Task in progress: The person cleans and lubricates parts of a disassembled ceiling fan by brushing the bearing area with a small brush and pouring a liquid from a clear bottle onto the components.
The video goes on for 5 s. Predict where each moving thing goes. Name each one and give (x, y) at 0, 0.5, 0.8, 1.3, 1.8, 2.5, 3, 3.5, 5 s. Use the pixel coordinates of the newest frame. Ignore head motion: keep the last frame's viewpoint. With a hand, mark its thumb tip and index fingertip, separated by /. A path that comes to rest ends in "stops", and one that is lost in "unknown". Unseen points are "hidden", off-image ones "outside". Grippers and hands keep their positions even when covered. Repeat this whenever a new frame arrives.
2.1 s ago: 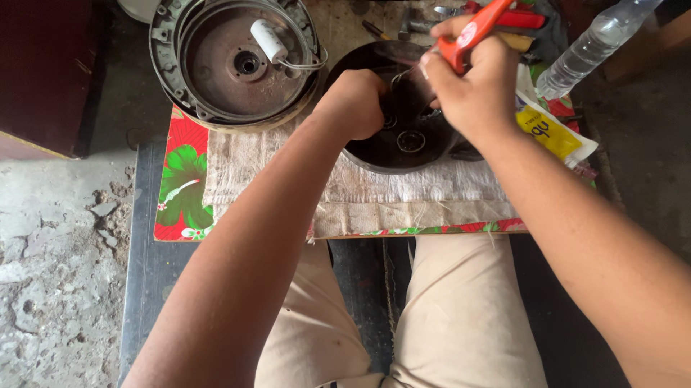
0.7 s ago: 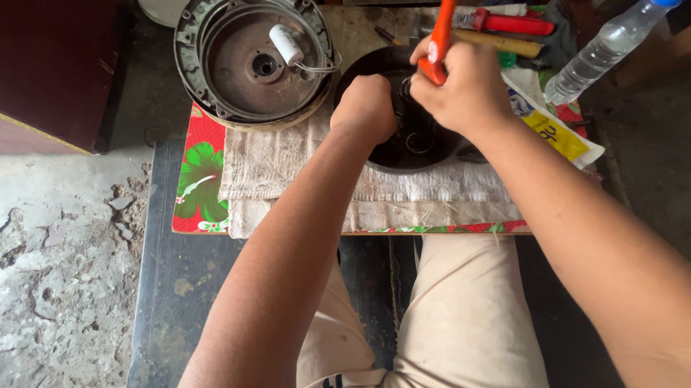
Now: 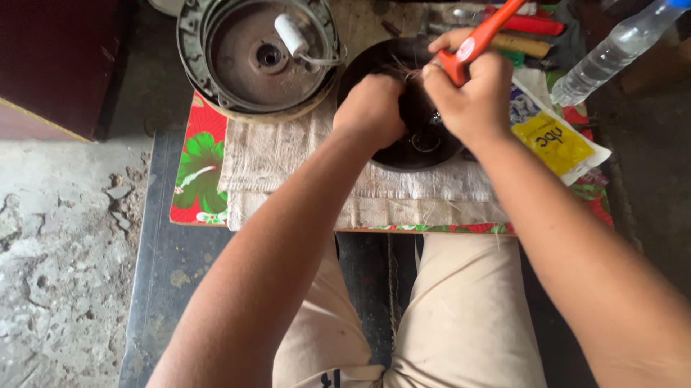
orange-handled paintbrush: (453, 65) (455, 61) (442, 63) (433, 64) (439, 59) (426, 67) (426, 67) (430, 65) (430, 49)
left hand: (400, 123)/(402, 98) (396, 126)/(393, 108) (396, 131)/(387, 107) stops
right hand: (427, 67)/(433, 53) (436, 67)/(440, 56) (425, 71)/(427, 57) (415, 74)/(420, 62) (416, 70)/(421, 58) (417, 75)/(416, 59) (411, 66)/(413, 53) (410, 64)/(416, 54) (420, 72)/(419, 61)

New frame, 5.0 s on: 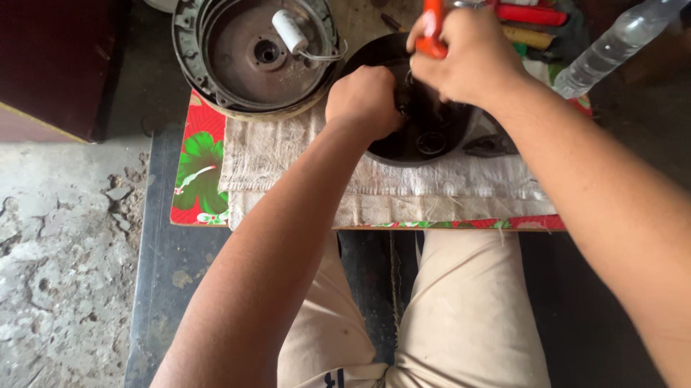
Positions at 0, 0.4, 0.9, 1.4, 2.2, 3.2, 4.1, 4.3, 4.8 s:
orange-handled paintbrush: (431, 43) (475, 39) (496, 40) (489, 44) (448, 63) (452, 69) (483, 39) (473, 41) (457, 55)
steel ball bearing: (402, 108) (402, 111) (406, 103) (402, 102) (398, 116) hidden (396, 90) stops
left hand: (394, 122)/(384, 105) (400, 127)/(390, 99) (402, 123)/(396, 86) (391, 122)/(405, 95) (384, 120)/(393, 61) (390, 122)/(394, 70) (400, 101)/(404, 76) (393, 100)/(407, 74) (384, 89)/(411, 68)
right hand: (420, 66)/(419, 55) (449, 43)/(458, 27) (471, 31)/(485, 14) (467, 33)/(482, 24) (427, 70)/(437, 53) (434, 72)/(440, 61) (450, 48)/(487, 21) (444, 56)/(484, 19) (437, 60)/(479, 15)

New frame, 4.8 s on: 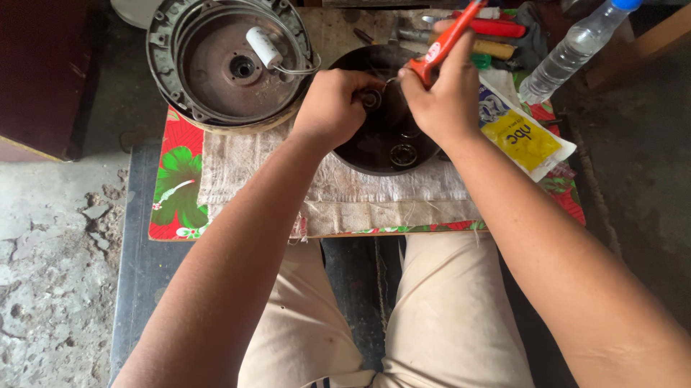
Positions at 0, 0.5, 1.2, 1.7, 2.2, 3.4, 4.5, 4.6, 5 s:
orange-handled paintbrush: (424, 66) (433, 62) (453, 58) (462, 53) (401, 76) (412, 58) (399, 76) (406, 51) (404, 72)
steel ball bearing: (369, 98) (370, 100) (388, 91) stops
steel ball bearing: (403, 155) (403, 155) (403, 155) (393, 144) hidden (374, 126) (373, 123) hidden hidden
left hand: (358, 100)/(382, 79) (363, 122)/(374, 100) (365, 102)/(382, 81) (385, 162)/(389, 137) (359, 138)/(364, 122) (367, 136)/(366, 116) (371, 137)/(362, 120) (370, 135)/(363, 116) (377, 137)/(363, 115)
right hand: (406, 71)/(442, 29) (419, 64)/(462, 37) (443, 56)/(481, 41) (449, 47)/(493, 24) (389, 84)/(407, 47) (395, 71)/(408, 37) (391, 88)/(396, 69) (397, 68)/(406, 48) (396, 70)/(408, 44)

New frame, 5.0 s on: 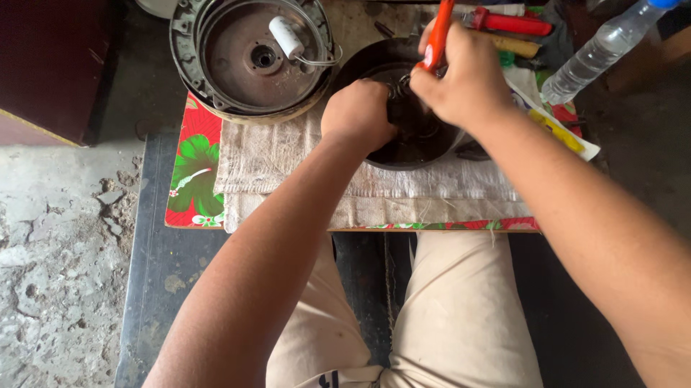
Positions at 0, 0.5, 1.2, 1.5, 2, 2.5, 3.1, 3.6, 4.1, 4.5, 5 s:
orange-handled paintbrush: (428, 67) (432, 42) (418, 76) (430, 73) (462, 44) (404, 81) (440, 56) (424, 77) (434, 48) (429, 72) (442, 58)
steel ball bearing: hidden hidden hidden hidden (404, 123) (401, 122) (397, 121) hidden hidden hidden (378, 76)
left hand: (395, 132)/(382, 109) (398, 136)/(383, 109) (391, 130)/(386, 102) (390, 131)/(395, 101) (392, 137)/(385, 113) (372, 137)/(370, 121) (385, 130)/(378, 112) (389, 133)/(378, 111) (384, 131)/(379, 111) (394, 140)/(385, 116) (380, 94)/(374, 57)
right hand: (420, 64)/(433, 38) (429, 43)/(443, 28) (408, 81)/(414, 58) (420, 75)/(427, 56) (458, 45)/(471, 24) (397, 91)/(403, 71) (426, 64)/(435, 51) (416, 74)/(426, 62) (421, 54)/(434, 44) (416, 82)/(427, 69) (428, 62)/(441, 45)

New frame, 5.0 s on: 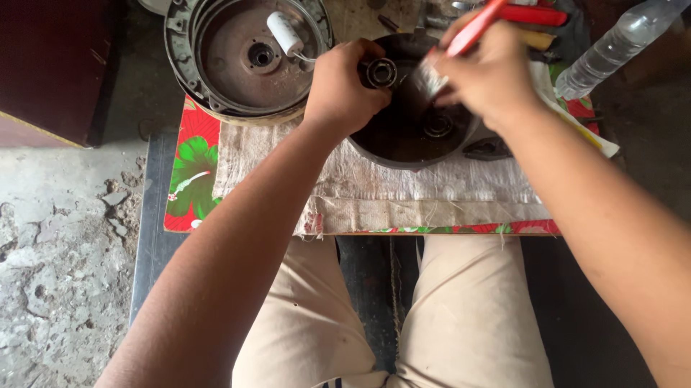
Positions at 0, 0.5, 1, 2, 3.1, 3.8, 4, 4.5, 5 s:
orange-handled paintbrush: (449, 54) (471, 31) (438, 71) (433, 62) (444, 53) (454, 48) (443, 59) (441, 63) (460, 39)
steel ball bearing: (381, 73) (384, 93) (390, 101) (401, 118) stops
left hand: (384, 93)/(377, 53) (375, 126)/(376, 104) (383, 130)/(386, 107) (388, 130)/(382, 113) (386, 130)/(378, 63) (395, 135)/(378, 73) (389, 128)/(379, 68) (388, 129)/(386, 93) (390, 127)/(399, 103)
right hand: (434, 58)/(449, 40) (461, 34)/(473, 30) (427, 66)/(447, 62) (419, 85)/(431, 72) (426, 66)/(438, 57) (442, 49)/(456, 35) (423, 68)/(439, 46) (428, 87)/(446, 56) (429, 64)/(446, 35)

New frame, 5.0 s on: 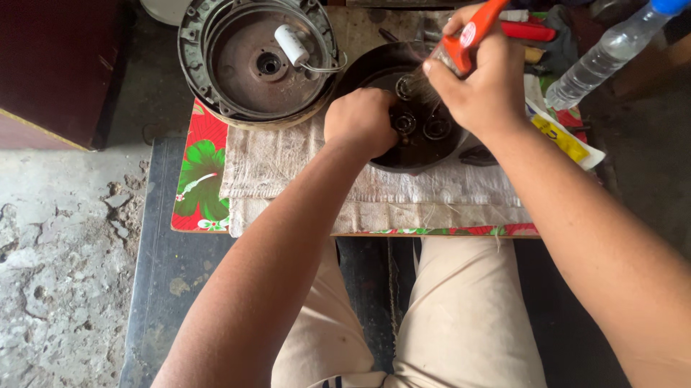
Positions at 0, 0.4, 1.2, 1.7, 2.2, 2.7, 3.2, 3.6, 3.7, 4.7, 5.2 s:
orange-handled paintbrush: (457, 52) (430, 84) (440, 69) (423, 79) (438, 72) (435, 71) (434, 61) (429, 78) (429, 68) (426, 61) (427, 68)
left hand: (390, 134)/(398, 111) (386, 126)/(391, 116) (388, 132)/(386, 114) stops
right hand: (427, 74)/(444, 48) (416, 95)/(427, 64) (412, 99)/(422, 69) (408, 99)/(414, 74) (412, 73)/(421, 55) (407, 72)/(414, 55) (409, 74)/(416, 57) (413, 93)/(414, 76) (410, 88)/(412, 73) (405, 77)/(408, 63) (413, 95)/(412, 79)

